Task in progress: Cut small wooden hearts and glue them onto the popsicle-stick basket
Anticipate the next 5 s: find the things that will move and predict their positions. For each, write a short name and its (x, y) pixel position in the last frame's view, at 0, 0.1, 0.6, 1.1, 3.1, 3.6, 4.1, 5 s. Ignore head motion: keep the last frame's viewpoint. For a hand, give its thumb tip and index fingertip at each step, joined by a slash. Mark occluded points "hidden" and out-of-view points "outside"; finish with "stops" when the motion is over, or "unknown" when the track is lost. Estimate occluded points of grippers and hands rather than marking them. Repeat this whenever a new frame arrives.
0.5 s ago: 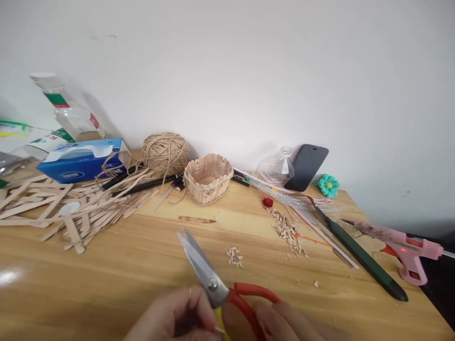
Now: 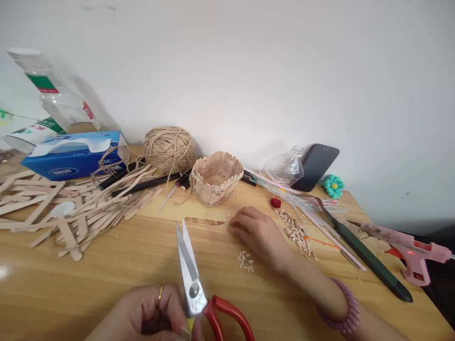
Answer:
scissors with red and yellow handles: (220, 305) (217, 306) (202, 313) (195, 331) hidden (263, 270) (397, 212) (364, 230)
small flat wooden piece: outside outside outside outside hidden (263, 303) (441, 253) (299, 211)
right hand: (233, 227)/(231, 229) (232, 226)/(231, 232) (235, 228)/(234, 231) (233, 231)/(234, 232) (267, 206)/(264, 196) (335, 221)/(336, 235) (365, 250)/(372, 227) unknown

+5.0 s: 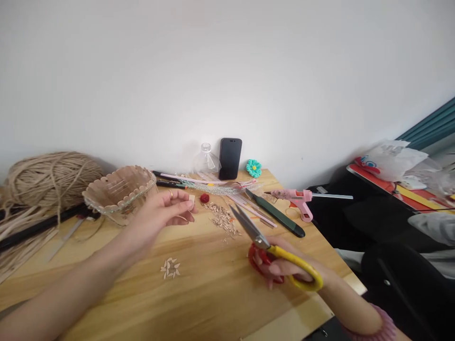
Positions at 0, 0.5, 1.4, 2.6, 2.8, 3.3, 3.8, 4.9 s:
scissors with red and yellow handles: (231, 196) (235, 204) (230, 218) (225, 239) stops
small flat wooden piece: (192, 199) (176, 188) (195, 207) (201, 220) (200, 220) (200, 219) (200, 220) (204, 219)
left hand: (198, 202)/(194, 205) (181, 191)/(179, 192) (201, 208)/(199, 211) (207, 223)/(201, 230) (206, 223)/(199, 229) (205, 222)/(198, 225) (205, 226)/(198, 228) (204, 217)/(200, 221)

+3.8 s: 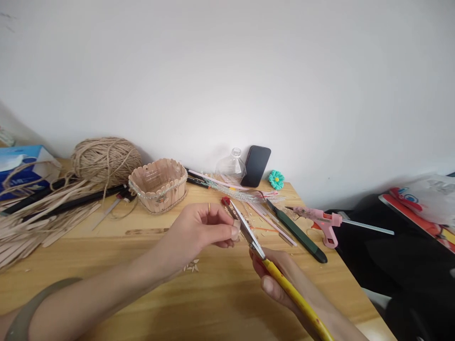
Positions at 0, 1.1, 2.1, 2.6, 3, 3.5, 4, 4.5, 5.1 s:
small flat wooden piece: (237, 225) (240, 226) (239, 227) (235, 225) (234, 222) (231, 215) (233, 218) (239, 233) (238, 230)
left hand: (240, 232)/(234, 232) (242, 224)/(236, 227) (240, 225)/(236, 227) (236, 223)/(233, 225) (236, 218)/(230, 221) (233, 211)/(225, 215) (234, 215)/(229, 219) (242, 232)/(234, 234) (238, 231)/(232, 236)
right hand: (258, 277)/(270, 282) (261, 278)/(249, 282) (256, 275)/(263, 286) (258, 280)/(270, 287) (257, 284)/(271, 288) (271, 268)/(271, 288) unknown

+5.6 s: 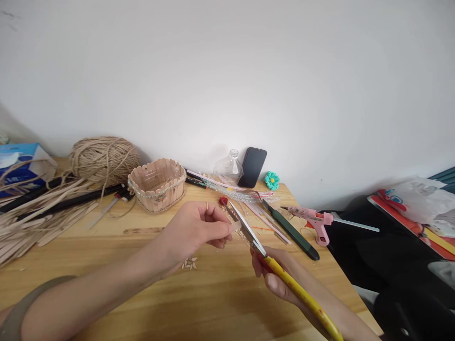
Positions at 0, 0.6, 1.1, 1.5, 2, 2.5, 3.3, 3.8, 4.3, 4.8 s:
scissors with red and yellow handles: (259, 248) (261, 241) (251, 244) (250, 245) (252, 245) (251, 247) (249, 249) (251, 253) stops
small flat wooden piece: (235, 226) (230, 212) (230, 219) (229, 220) (230, 219) (230, 222) (230, 226) (232, 227) (232, 226) (233, 231)
left hand: (236, 228)/(231, 232) (232, 212)/(228, 213) (231, 218)/(228, 221) (231, 219)/(229, 222) (230, 213)/(232, 223) (233, 221)/(232, 227) (231, 227)/(229, 231) (232, 229)/(229, 234) (231, 228)/(230, 233) (232, 234)/(230, 240)
right hand: (261, 275)/(267, 280) (260, 263)/(266, 274) (243, 267)/(255, 273) (245, 265)/(257, 275) (248, 268)/(260, 277) (239, 268)/(253, 274) (244, 274)/(248, 274) (242, 277)/(260, 287) (235, 279)/(262, 285) (244, 278)/(255, 291)

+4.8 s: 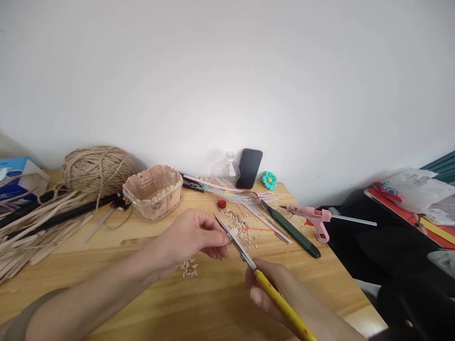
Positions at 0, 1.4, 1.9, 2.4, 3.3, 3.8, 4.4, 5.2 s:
scissors with red and yellow handles: (249, 260) (231, 268) (259, 238) (257, 239) (255, 209) (256, 210) (248, 207) (247, 205)
small flat wooden piece: (232, 236) (215, 251) (190, 202) (203, 225) (223, 226) (223, 228) (220, 232) (219, 231)
left hand: (231, 239)/(230, 246) (220, 254)/(213, 263) (186, 221)/(184, 230) (203, 226)/(200, 231) (223, 231)/(219, 221) (222, 225)/(221, 230) (221, 232)/(217, 234) (217, 232)/(216, 233)
right hand: (244, 285)/(258, 296) (228, 280)/(257, 309) (254, 245)/(268, 276) (248, 254)/(264, 278) (225, 229)/(235, 227) (224, 232)/(236, 228) (221, 234)/(232, 229) (222, 232)/(231, 224)

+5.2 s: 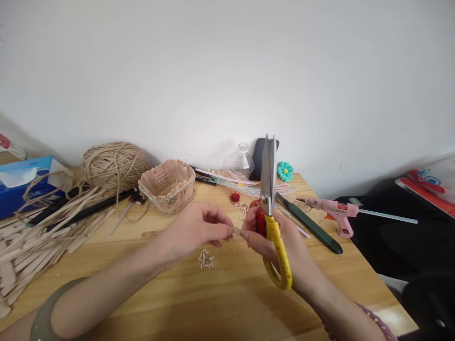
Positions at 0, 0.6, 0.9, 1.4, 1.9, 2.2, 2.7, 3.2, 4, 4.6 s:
scissors with red and yellow handles: (267, 204) (249, 231) (246, 231) (243, 230) (245, 227) (245, 229) (248, 232) (245, 234) stops
small flat wooden piece: (237, 231) (223, 204) (225, 202) (222, 202) (223, 202) (223, 202) (220, 203) (220, 202) (220, 206) (223, 207)
left hand: (235, 232)/(233, 232) (225, 200)/(221, 204) (226, 199)/(221, 203) (224, 199)/(221, 203) (225, 199)/(222, 202) (224, 199)/(223, 203) (223, 200)/(217, 205) (224, 200)/(219, 203) (224, 202)/(220, 205) (226, 205)/(222, 207)
right hand: (240, 233)/(249, 224) (242, 258)/(239, 259) (238, 257)/(236, 255) (235, 252)/(238, 252) (236, 254)/(237, 251) (237, 255)/(240, 253) (238, 259)/(250, 260) (236, 261)/(250, 262) (234, 255)/(254, 265) (237, 258)/(255, 267)

